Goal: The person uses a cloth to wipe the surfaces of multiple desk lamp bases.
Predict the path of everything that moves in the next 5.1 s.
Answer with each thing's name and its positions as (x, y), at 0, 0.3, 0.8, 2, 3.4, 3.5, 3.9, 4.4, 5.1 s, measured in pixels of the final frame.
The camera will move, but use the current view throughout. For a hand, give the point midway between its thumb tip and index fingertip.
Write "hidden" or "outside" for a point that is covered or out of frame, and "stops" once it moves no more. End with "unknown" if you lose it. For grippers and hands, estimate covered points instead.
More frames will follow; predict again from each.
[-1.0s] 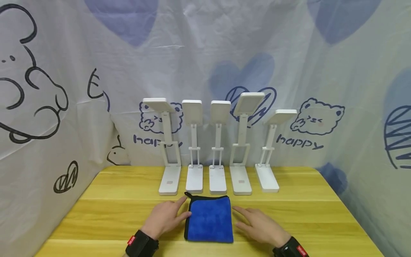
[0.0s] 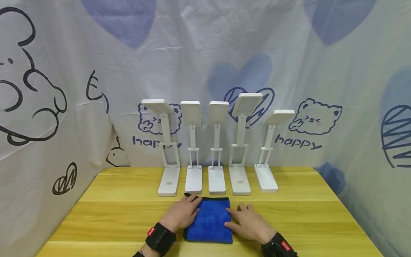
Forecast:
blue cloth with black trim: (209, 221) (211, 224) (210, 225) (206, 223) (215, 223) (215, 222) (200, 218) (183, 206) (160, 196)
left hand: (200, 200) (200, 202) (201, 201) (199, 198) (212, 218) (210, 216) (196, 207) (182, 199) (160, 188)
right hand: (223, 213) (222, 216) (220, 219) (219, 227) (220, 214) (221, 212) (218, 215) (208, 211) (184, 202)

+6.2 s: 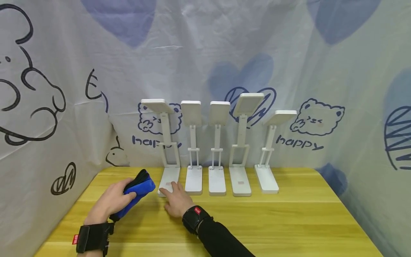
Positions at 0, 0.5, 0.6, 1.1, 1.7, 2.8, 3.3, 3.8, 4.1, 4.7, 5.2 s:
blue cloth with black trim: (138, 192) (139, 193) (139, 193) (141, 194) (143, 195) (149, 198) (149, 200) (150, 200) (151, 200) (158, 202) (164, 205)
white folding desk lamp: (168, 143) (167, 144) (168, 144) (167, 145) (165, 152) (170, 167) (170, 168) (175, 173) (183, 176) (195, 177) (200, 175)
left hand: (138, 183) (139, 185) (140, 185) (141, 187) (143, 187) (149, 189) (150, 190) (151, 191) (152, 191) (158, 193) (164, 198)
right hand: (164, 193) (159, 193) (159, 193) (163, 195) (166, 207) (173, 221) (169, 213) (173, 219) (178, 222) (186, 222) (191, 220)

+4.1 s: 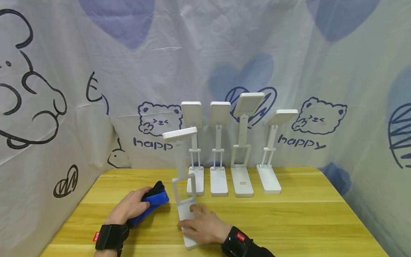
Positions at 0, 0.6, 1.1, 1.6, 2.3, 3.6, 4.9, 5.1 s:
blue cloth with black trim: (153, 201) (160, 204) (166, 206) (174, 205) (183, 209) (201, 212) (209, 213) (208, 215)
white folding desk lamp: (184, 177) (196, 178) (201, 176) stops
left hand: (153, 192) (160, 194) (166, 199) (174, 197) (183, 202) (198, 202) (206, 202) (207, 204)
right hand: (180, 223) (188, 223) (193, 221) (197, 215) (210, 183) stops

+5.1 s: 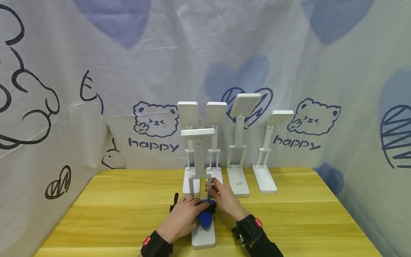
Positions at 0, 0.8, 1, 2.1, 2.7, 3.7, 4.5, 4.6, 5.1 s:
blue cloth with black trim: (204, 216) (197, 223) (192, 216) (203, 228) (194, 234) (201, 214) (208, 232) (206, 235) (191, 236)
left hand: (203, 205) (197, 212) (191, 206) (204, 216) (195, 225) (200, 204) (210, 222) (207, 226) (194, 228)

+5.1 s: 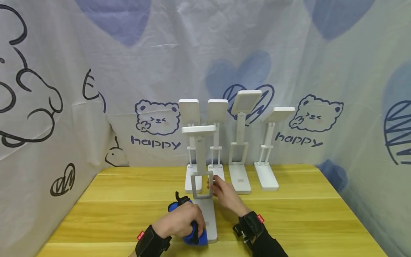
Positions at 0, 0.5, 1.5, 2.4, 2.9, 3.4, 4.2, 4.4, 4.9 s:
blue cloth with black trim: (193, 232) (190, 217) (205, 212) (202, 232) (188, 223) (195, 209) (207, 218) (206, 222) (203, 230)
left hand: (196, 225) (191, 207) (204, 199) (202, 223) (189, 214) (195, 199) (207, 207) (207, 212) (205, 221)

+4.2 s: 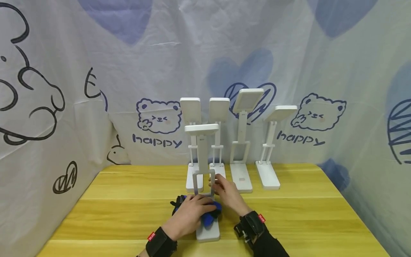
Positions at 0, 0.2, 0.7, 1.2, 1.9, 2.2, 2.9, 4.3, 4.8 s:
blue cloth with black trim: (208, 216) (207, 220) (204, 229) (195, 229) (191, 215) (196, 210) (204, 211) (185, 223) (171, 212)
left hand: (209, 206) (208, 210) (206, 220) (198, 222) (191, 207) (197, 200) (206, 202) (185, 214) (171, 204)
right hand: (209, 179) (209, 179) (210, 179) (210, 179) (210, 179) (210, 180) (210, 179) (211, 189) (198, 212)

